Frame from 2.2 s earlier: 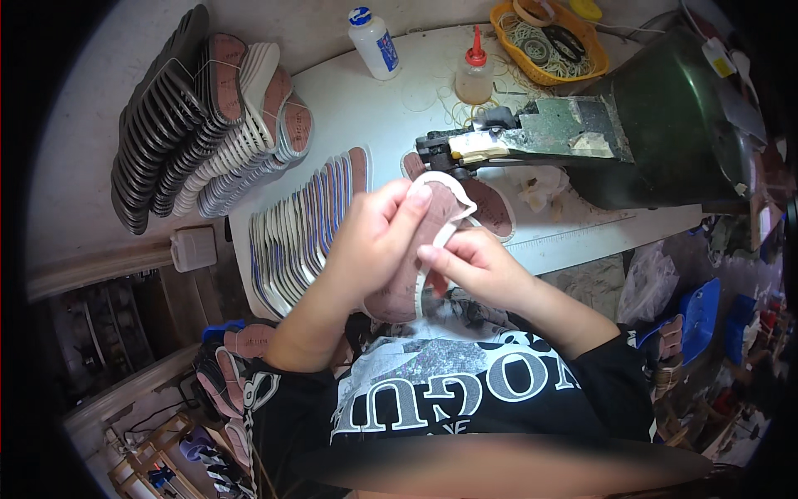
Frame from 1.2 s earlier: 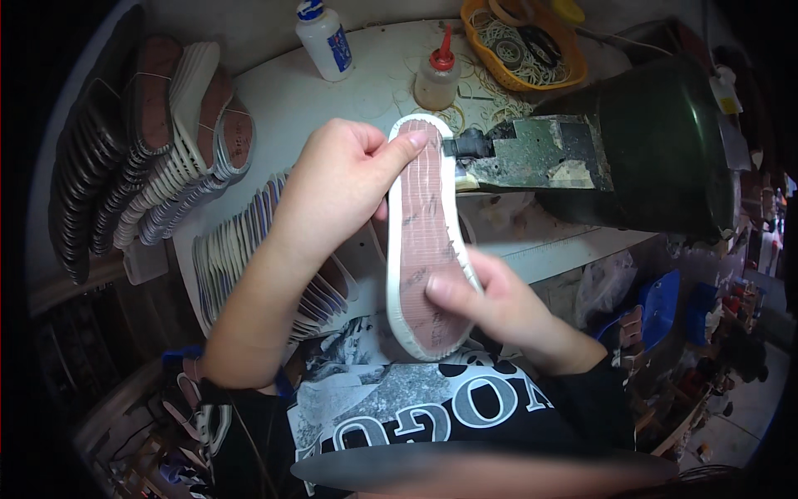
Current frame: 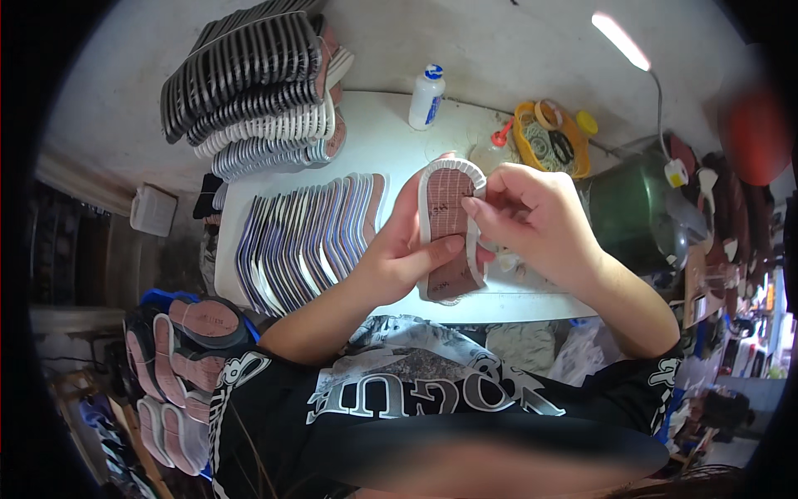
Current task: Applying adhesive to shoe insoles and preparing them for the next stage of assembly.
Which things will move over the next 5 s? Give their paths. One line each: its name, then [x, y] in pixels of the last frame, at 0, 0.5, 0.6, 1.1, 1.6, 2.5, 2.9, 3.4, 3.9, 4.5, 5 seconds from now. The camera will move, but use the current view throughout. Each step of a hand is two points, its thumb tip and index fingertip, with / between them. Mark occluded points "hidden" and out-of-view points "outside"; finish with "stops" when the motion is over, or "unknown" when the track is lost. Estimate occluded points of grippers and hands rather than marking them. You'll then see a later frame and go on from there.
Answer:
pink insole with white edging: [450, 231] [397, 256] [346, 295] [329, 275] [316, 271] [235, 268] [237, 243] [325, 243] [373, 275] stops
white glue bottle with blue cap: [426, 99] [426, 99] [426, 99] [426, 99] [426, 99] [426, 99] [428, 105] [420, 117] [413, 179] stops
left hand: [458, 238]/[449, 161] [422, 285]/[395, 203] [392, 303]/[346, 240] [381, 296]/[396, 271] [381, 313]/[393, 276] [285, 308]/[234, 210] [181, 269]/[209, 195] [283, 220]/[330, 193] [327, 229]/[382, 232] stops
right hand: [474, 213]/[495, 213] [441, 196]/[438, 195] [476, 156]/[469, 161] [415, 274]/[405, 288] [399, 283]/[390, 268] [397, 158]/[403, 145] [425, 113]/[454, 90] [425, 147]/[428, 92] [440, 212]/[402, 158] [439, 206]/[395, 159] [442, 207]/[395, 161]

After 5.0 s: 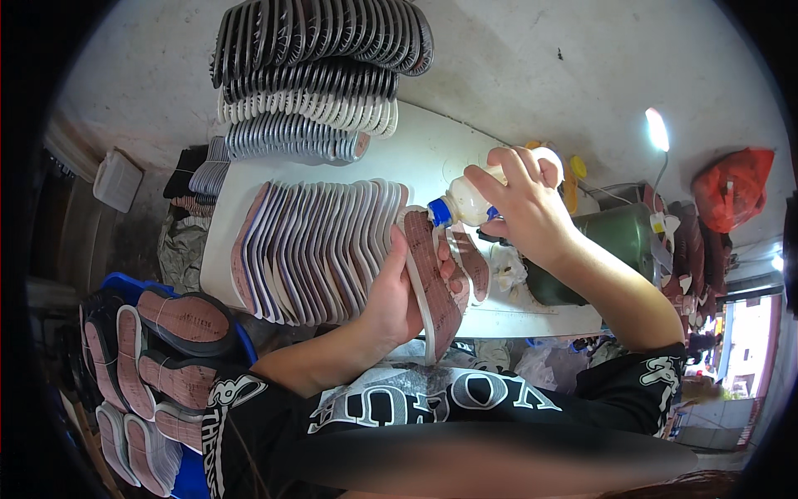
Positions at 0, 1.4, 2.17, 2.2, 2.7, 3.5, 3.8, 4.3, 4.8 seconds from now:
pink insole with white edging: [431, 284] [402, 261] [444, 295] [449, 299] [479, 320] [470, 325] [468, 318] [473, 304] [444, 281]
white glue bottle with blue cap: [484, 193] [454, 123] [444, 118] stops
left hand: [387, 228]/[444, 236] [356, 207]/[410, 192] [406, 237]/[466, 240] [413, 242]/[472, 248] [456, 269]/[502, 278] [461, 290]/[490, 264] [444, 282]/[486, 261] [458, 284]/[492, 263] [425, 234]/[466, 234]
right hand: [491, 224]/[468, 177] [447, 127]/[473, 110] [493, 254]/[500, 191] [501, 259]/[507, 195] [526, 308]/[539, 259] [496, 336]/[519, 278] [489, 341]/[498, 292] [497, 326]/[517, 267] [467, 334]/[473, 307]

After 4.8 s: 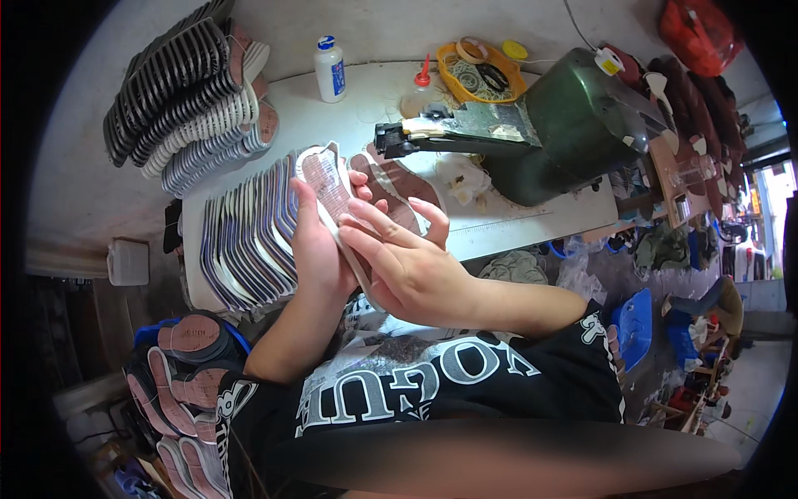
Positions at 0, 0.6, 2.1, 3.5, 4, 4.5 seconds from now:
pink insole with white edging: [337, 218] [340, 228] [353, 177] [342, 186] stops
left hand: [290, 183]/[347, 164] [323, 162]/[371, 202] [356, 151]/[363, 178] [359, 161]/[363, 180] [365, 161]/[367, 178] [365, 160]/[362, 174]
right hand: [372, 266]/[354, 234] [388, 165]/[384, 197] [388, 171]/[383, 171] [379, 182]/[369, 177] [377, 182]/[376, 179] [373, 186]/[377, 181]

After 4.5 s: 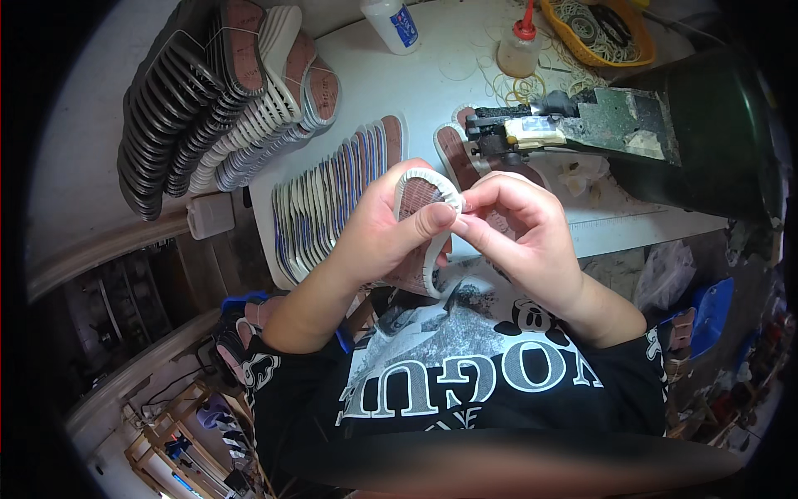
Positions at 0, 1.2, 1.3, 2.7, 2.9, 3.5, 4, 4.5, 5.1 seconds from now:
pink insole with white edging: [421, 237] [398, 246] [400, 245] [379, 260] [412, 247] [435, 208] [458, 186] [534, 173] [447, 179]
left hand: [446, 205]/[445, 202] [385, 217]/[418, 203] [391, 216]/[423, 199] [300, 212]/[386, 162] [375, 212]/[427, 159] [444, 149]/[466, 142] [481, 135]/[467, 155] [497, 114]/[494, 140] [437, 167]/[426, 165]
right hand: [459, 228]/[464, 218] [478, 215]/[467, 224] [480, 207]/[458, 197] [536, 227]/[524, 232] [497, 257]/[483, 211] [469, 252]/[496, 246] [458, 202]/[464, 240] [546, 161]/[522, 175] [479, 227]/[501, 219]

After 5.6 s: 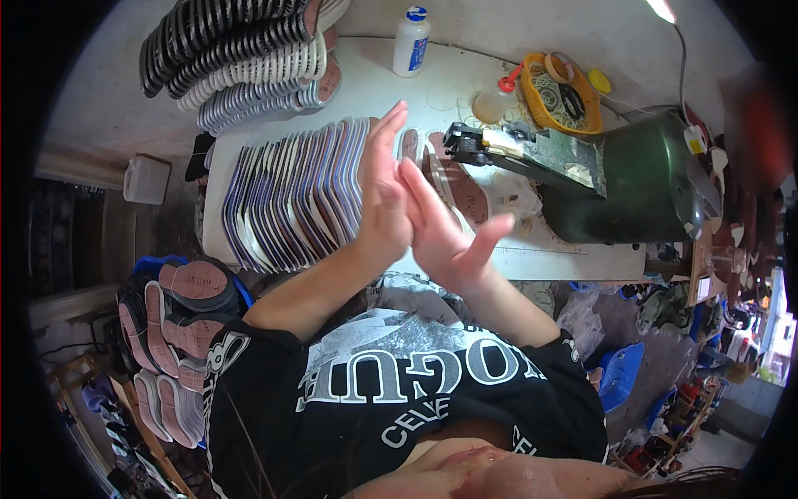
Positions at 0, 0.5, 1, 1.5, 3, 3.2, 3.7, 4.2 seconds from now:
pink insole with white edging: [387, 110] [387, 110] [387, 110] [387, 110] [378, 168] [381, 176] [447, 154] [464, 154]
left hand: [380, 191]/[395, 114] [373, 117]/[374, 62] [331, 133]/[331, 82] [353, 113]/[366, 95] [351, 185]/[335, 156] [373, 143]/[378, 127] [470, 154]/[465, 134] [475, 131]/[465, 106]
right hand: [513, 224]/[404, 169] [397, 186]/[377, 135] [465, 143]/[369, 137] [406, 166]/[402, 184] [377, 212]/[391, 209] [423, 230]/[430, 220] [466, 182]/[457, 209] [478, 202]/[463, 191]

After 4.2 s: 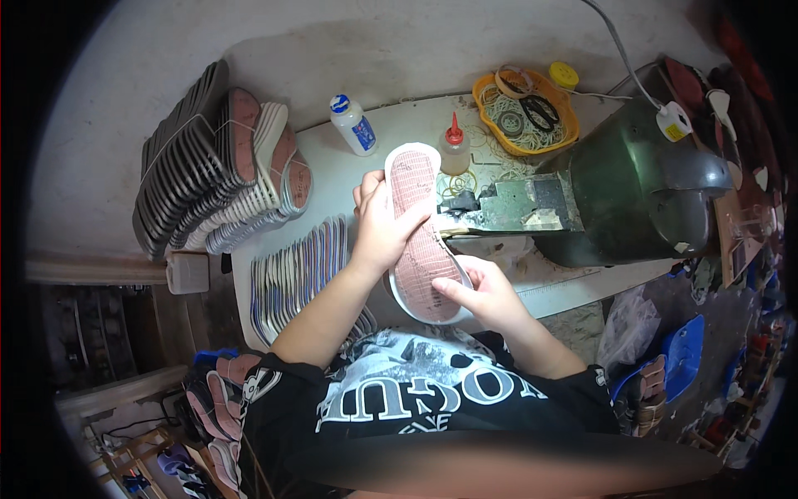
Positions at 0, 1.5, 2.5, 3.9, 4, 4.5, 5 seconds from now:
pink insole with white edging: [420, 237] [411, 216] [429, 278] [407, 220] [402, 220] [363, 276] [370, 253]
left hand: [427, 207]/[413, 182] [421, 212]/[405, 191] [428, 219]/[418, 249] [403, 189]/[408, 134] [394, 205]/[394, 129] [307, 232]/[339, 221] [356, 253]/[362, 222]
right hand: [438, 285]/[428, 274] [435, 246]/[415, 243] [434, 270]/[426, 263] [414, 280]/[407, 288] [416, 297]/[414, 297] [427, 321]/[420, 300] [406, 302]/[416, 280]

